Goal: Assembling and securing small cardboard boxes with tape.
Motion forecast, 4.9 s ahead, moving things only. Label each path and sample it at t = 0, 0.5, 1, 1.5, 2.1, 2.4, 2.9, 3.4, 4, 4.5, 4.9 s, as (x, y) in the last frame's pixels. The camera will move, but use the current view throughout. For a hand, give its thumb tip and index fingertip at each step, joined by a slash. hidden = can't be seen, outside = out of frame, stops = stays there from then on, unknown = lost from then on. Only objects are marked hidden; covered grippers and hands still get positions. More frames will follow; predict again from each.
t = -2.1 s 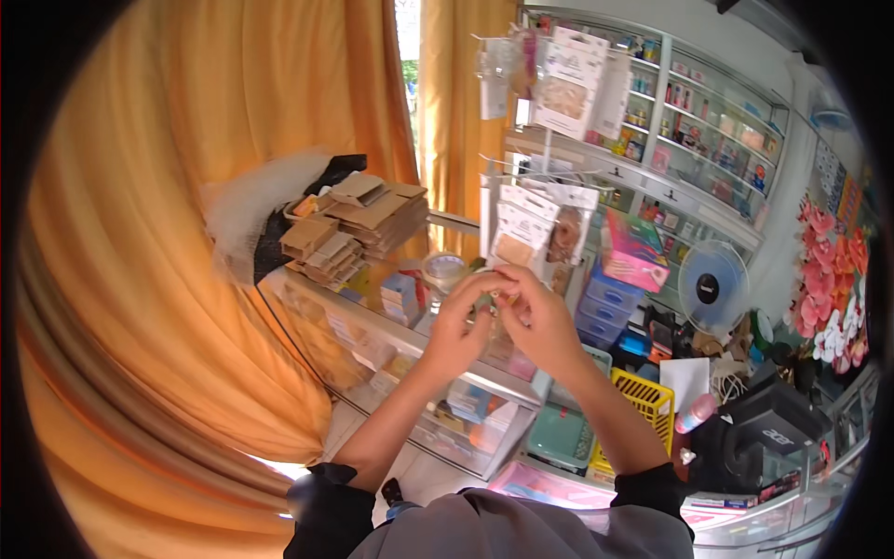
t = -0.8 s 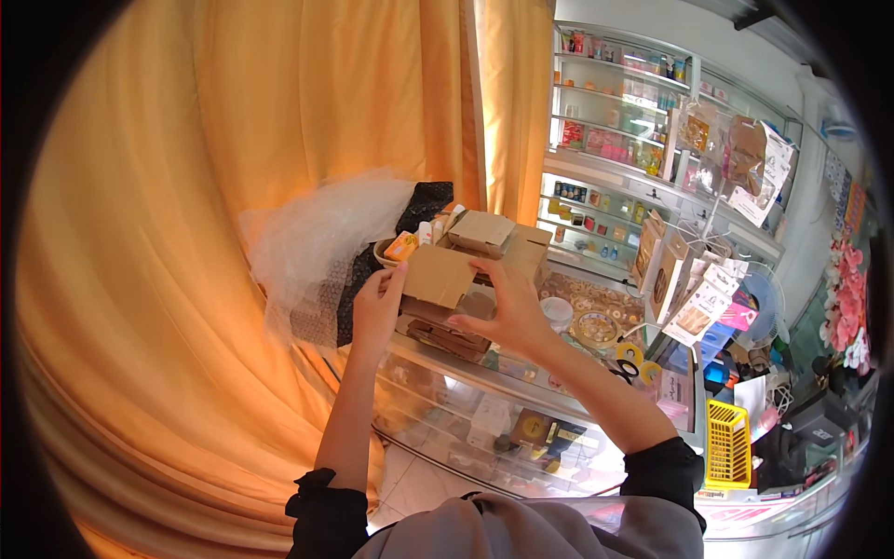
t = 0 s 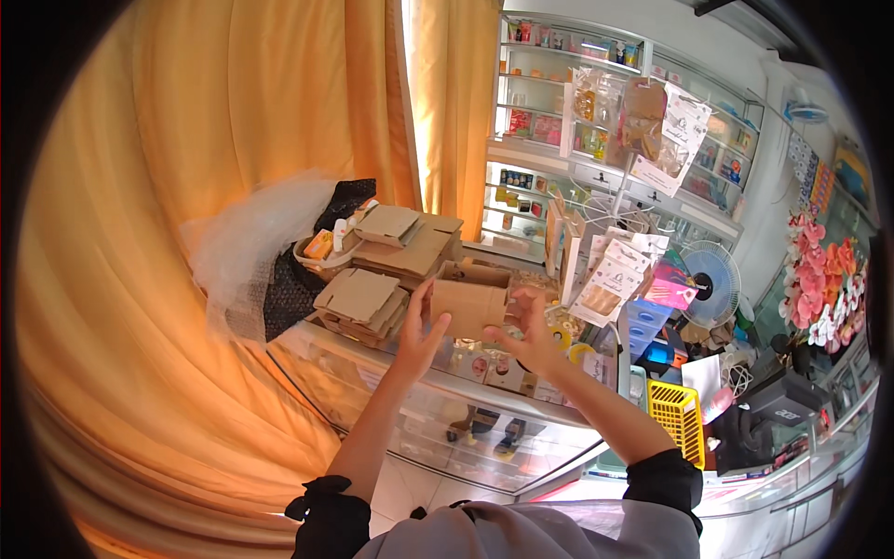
small brown cardboard box: (468, 302) (466, 313) (474, 318) (473, 323) (471, 326) (471, 326) (470, 325) (470, 323) (469, 321) (468, 322) (460, 320)
left hand: (447, 316)/(430, 280) (453, 327)/(432, 287) (464, 336)/(436, 298) (460, 345)/(428, 312) (456, 347)/(431, 317) (451, 350)/(429, 314) (451, 348)/(428, 310) (456, 349)/(429, 307) (459, 349)/(438, 298) (457, 346)/(452, 300) (452, 334)/(431, 286)
right hand: (489, 331)/(511, 297) (486, 346)/(499, 297) (495, 351)/(514, 305) (493, 348)/(514, 319) (498, 340)/(501, 308) (493, 354)/(499, 298) (488, 355)/(495, 296) (502, 340)/(498, 298) (502, 331)/(496, 295) (501, 331)/(495, 296) (485, 366)/(492, 293)

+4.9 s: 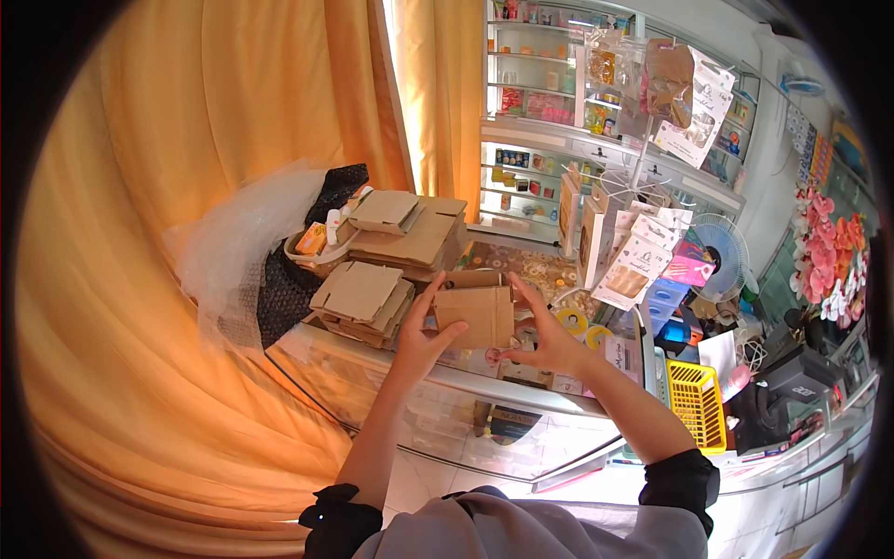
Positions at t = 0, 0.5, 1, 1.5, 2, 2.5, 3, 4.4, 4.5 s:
left hand: (466, 326)/(439, 275) (458, 321)/(438, 273) (460, 324)/(444, 281) (462, 324)/(446, 289) (465, 328)/(445, 287) (462, 331)/(446, 285) (463, 336)/(454, 292) (470, 341)/(457, 297) (470, 341)/(458, 298)
right hand: (504, 358)/(508, 278) (505, 361)/(507, 282) (503, 364)/(500, 294) (512, 347)/(523, 286) (511, 355)/(519, 297) (508, 342)/(512, 305) (511, 343)/(516, 302) (512, 337)/(509, 295) (510, 337)/(509, 295)

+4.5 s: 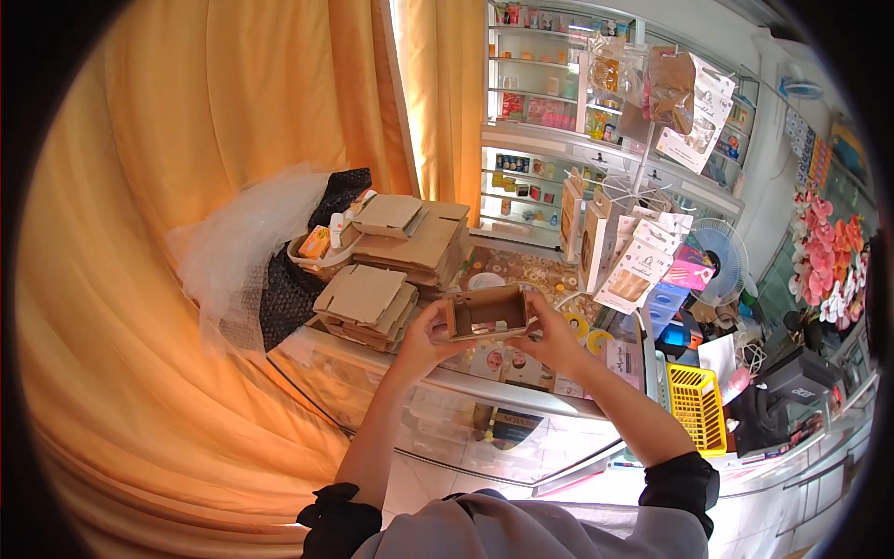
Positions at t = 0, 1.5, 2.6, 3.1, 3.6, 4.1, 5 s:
left hand: (474, 345)/(461, 302) (477, 363)/(463, 315) (476, 351)/(464, 313) (475, 351)/(464, 311) (470, 339)/(449, 297) (458, 309)/(432, 271) (479, 336)/(456, 290)
right hand: (513, 341)/(512, 299) (508, 359)/(511, 297) (540, 307)/(523, 293) (490, 318)/(478, 303) (502, 338)/(516, 280) (502, 330)/(506, 280) (513, 308)/(506, 293)

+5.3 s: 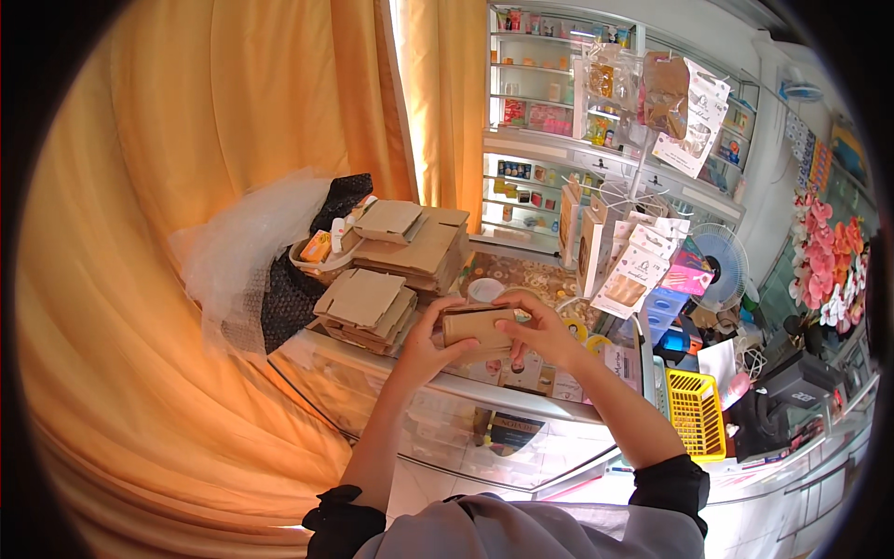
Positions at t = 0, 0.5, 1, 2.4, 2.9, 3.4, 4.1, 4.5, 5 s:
small brown cardboard box: (478, 333) (477, 336) (475, 333) (473, 321) (474, 318) (479, 318) (464, 310) (469, 317) (474, 323)
left hand: (475, 343)/(461, 302) (459, 327)/(461, 308) (468, 341)/(460, 314) (467, 329)/(455, 303) (468, 335)/(452, 306) (473, 336)/(458, 305) (462, 330)/(445, 299) (464, 334)/(452, 305) (469, 339)/(463, 313)
right hand: (501, 326)/(496, 305) (503, 316)/(494, 309) (498, 332)/(492, 303) (490, 345)/(493, 290) (516, 296)/(497, 295) (521, 295)/(480, 308) (503, 318)/(491, 299) (506, 334)/(504, 302) (517, 323)/(511, 301)

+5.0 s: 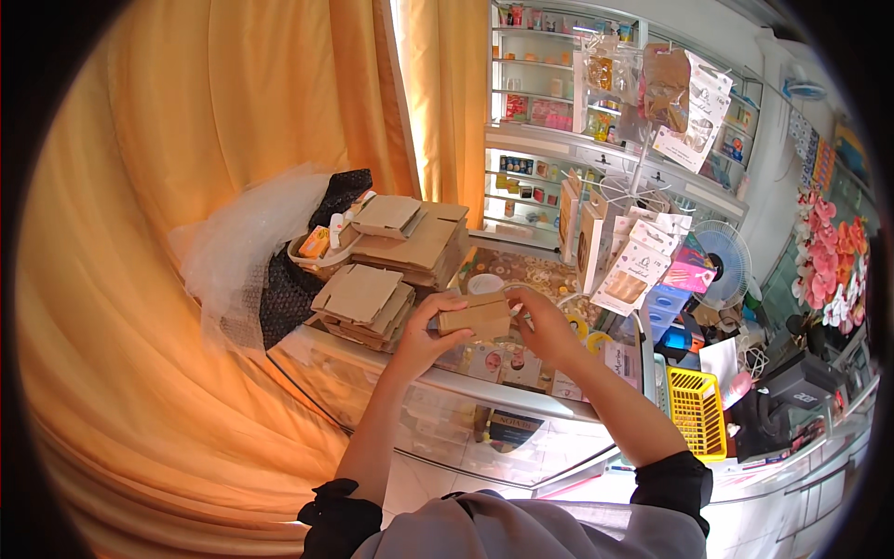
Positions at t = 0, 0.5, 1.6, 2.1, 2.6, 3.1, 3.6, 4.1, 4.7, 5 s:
small brown cardboard box: (475, 319) (480, 324) (484, 327) (485, 329) (483, 336) (481, 335) (485, 331) stops
roll of clear tape: hidden (517, 295) (513, 282) (488, 289) (493, 295) (468, 298) (481, 294) stops
left hand: (469, 334)/(463, 308) (476, 342)/(469, 319) (469, 327)/(468, 320) (467, 326)/(466, 321) (467, 322)/(467, 319) (468, 316)/(466, 303) (470, 320)/(478, 311) (467, 319)/(479, 309) (472, 332)/(484, 327) (472, 335)/(482, 320)
right hand: (518, 319)/(512, 297) (529, 313)/(526, 304) (528, 271)/(526, 262) (505, 276)/(510, 255) (489, 289)/(493, 261) (478, 301)/(473, 265) (480, 290)/(488, 264) (474, 299)/(470, 289) stops

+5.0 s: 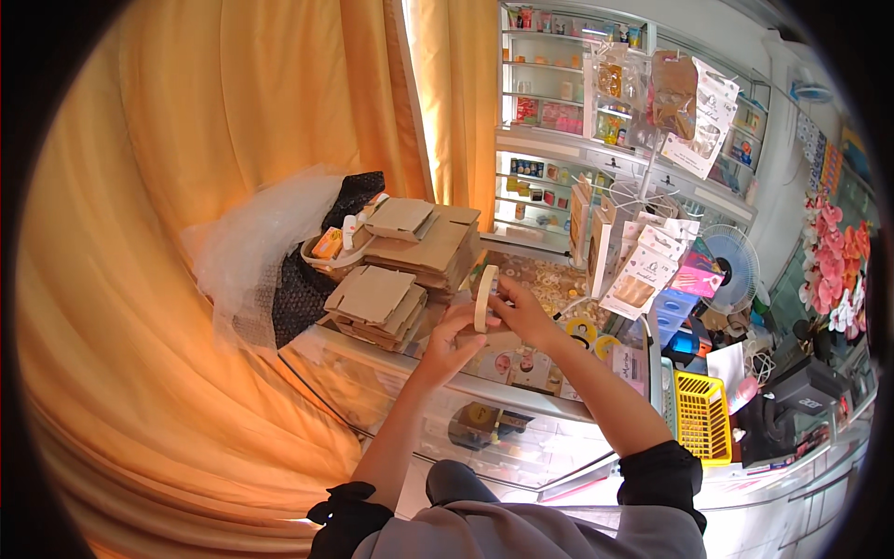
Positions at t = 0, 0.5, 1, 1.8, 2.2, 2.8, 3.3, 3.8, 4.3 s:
left hand: (482, 337)/(492, 322) (473, 319)/(472, 297) (465, 321)/(473, 294) (471, 321)/(485, 311) (471, 324)/(487, 314) (488, 335)/(494, 318) stops
right hand: (484, 300)/(481, 290) (486, 299)/(480, 285) (500, 282)/(500, 270) (484, 297)/(478, 284) (486, 296)/(484, 288) (485, 300)/(480, 291) stops

